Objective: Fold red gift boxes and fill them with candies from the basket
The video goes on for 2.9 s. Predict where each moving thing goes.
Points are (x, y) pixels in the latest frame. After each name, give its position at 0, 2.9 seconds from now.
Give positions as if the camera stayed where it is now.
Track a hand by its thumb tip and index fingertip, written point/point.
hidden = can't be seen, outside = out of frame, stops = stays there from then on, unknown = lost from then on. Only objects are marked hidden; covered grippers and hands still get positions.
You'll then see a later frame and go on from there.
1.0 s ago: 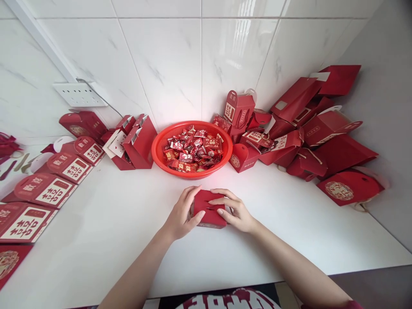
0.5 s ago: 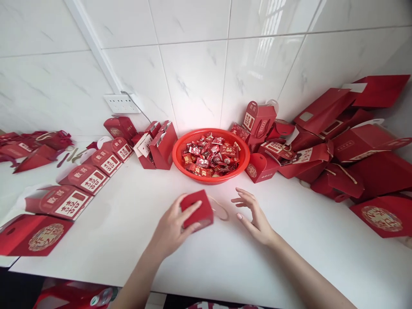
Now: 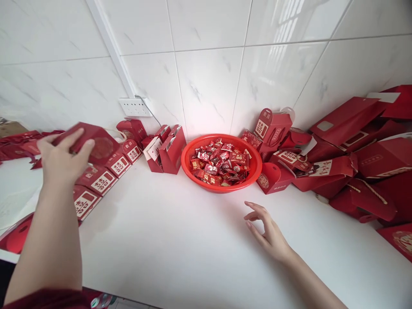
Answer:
dark red gift box with rope handle: (90, 144) (118, 135)
left hand: (93, 141)/(79, 131) (123, 132)/(113, 127)

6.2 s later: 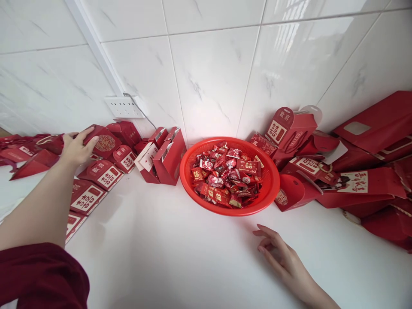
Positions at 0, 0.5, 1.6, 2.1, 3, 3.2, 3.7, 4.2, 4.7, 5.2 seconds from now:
dark red gift box with rope handle: (102, 142) (108, 147) (114, 146) (106, 144) stops
left hand: (99, 138)/(91, 130) (112, 143)/(101, 136) (122, 144)/(100, 139) (139, 170)/(134, 158) (143, 173)/(137, 165) (144, 174)/(137, 167) (148, 185)/(137, 175) (159, 218)/(151, 200) (162, 227)/(165, 211) (177, 243)/(182, 219)
right hand: (267, 247)/(259, 228) (267, 247)/(259, 229) (266, 247)/(257, 230) (267, 249)/(257, 232) (265, 250)/(255, 233) (265, 245)/(255, 229) (335, 230)/(325, 214) outside outside outside

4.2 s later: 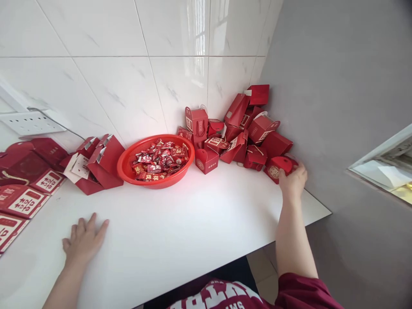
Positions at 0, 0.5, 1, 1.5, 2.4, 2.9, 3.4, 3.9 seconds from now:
red gift box with gold emblem and white interior: (281, 169) (276, 176) (247, 178) (170, 204) (173, 214) (177, 211) (177, 210) (184, 218)
left hand: (107, 224)/(94, 214) (104, 221)/(108, 212) (110, 212)/(114, 199) (169, 210)/(172, 198) (169, 227)/(168, 201) (173, 222)/(172, 196) (175, 223)/(172, 196) (177, 229)/(187, 209)
right hand: (281, 171)/(297, 162) (273, 165)/(283, 164) (262, 169)/(262, 163) (175, 219)/(170, 214) (173, 229)/(170, 193) (185, 203)/(181, 192) (190, 203)/(181, 204) (191, 204)/(185, 204)

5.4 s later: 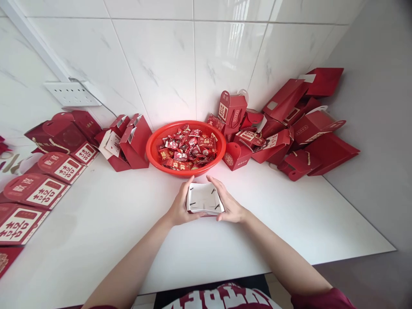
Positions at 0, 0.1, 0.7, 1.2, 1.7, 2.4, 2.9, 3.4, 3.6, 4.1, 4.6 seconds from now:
red gift box with gold emblem and white interior: (205, 199) (205, 199) (202, 197) (202, 196) (206, 199) (203, 196) (204, 196) (204, 197) (204, 199) (199, 203) (197, 207)
left hand: (205, 216)/(193, 177) (205, 215)/(192, 177) (202, 213)/(198, 186) (204, 213)/(198, 186) (205, 216)/(199, 183) (204, 214)/(199, 183) (204, 211)/(201, 185) (205, 213)/(201, 185) (204, 213)/(201, 187) (198, 219)/(194, 190) (195, 225)/(193, 190)
right hand: (218, 224)/(209, 179) (211, 223)/(210, 177) (203, 212)/(211, 173) (204, 212)/(207, 190) (206, 216)/(207, 190) (205, 211)/(206, 188) (206, 211)/(206, 188) (206, 211)/(207, 188) (206, 212)/(207, 187) (211, 205)/(208, 181) (187, 174)/(186, 179)

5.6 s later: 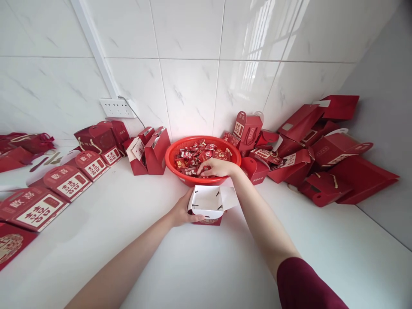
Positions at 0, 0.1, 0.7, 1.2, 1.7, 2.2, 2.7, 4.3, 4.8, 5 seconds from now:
flat red candy packet with white label: hidden (208, 169) (218, 166) (209, 162) (206, 214) (204, 214) (204, 214) hidden (204, 207) (207, 213)
left hand: (205, 217)/(204, 187) (205, 217)/(204, 187) (206, 222)/(205, 192) (207, 224)/(205, 194) (206, 225)/(205, 194) stops
right hand: (202, 176)/(197, 176) (203, 173)/(198, 170) (212, 166)/(211, 163) (213, 163)/(203, 155) (222, 151)/(226, 152) (207, 165)/(204, 169) (185, 167)/(185, 168) (214, 153)/(214, 150) (212, 162)/(207, 148) (204, 194)/(201, 199)

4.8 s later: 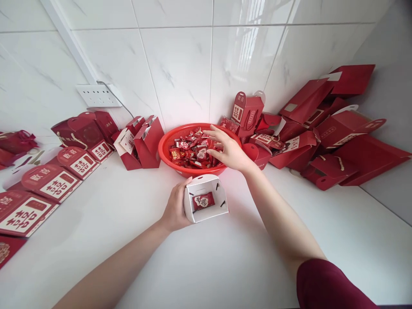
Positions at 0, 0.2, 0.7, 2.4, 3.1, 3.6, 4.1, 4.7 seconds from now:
flat red candy packet with white label: (203, 201) (207, 207) (207, 207) hidden (211, 208) stops
small red candy with round emblem: hidden hidden hidden (197, 156) (201, 202) stops
left hand: (203, 218)/(192, 179) (206, 217)/(203, 186) (206, 218)/(201, 187) unknown
right hand: (209, 151)/(203, 136) (202, 189)/(198, 195) (223, 198)/(216, 200) (198, 154)/(198, 147) (204, 159)/(200, 162) unknown

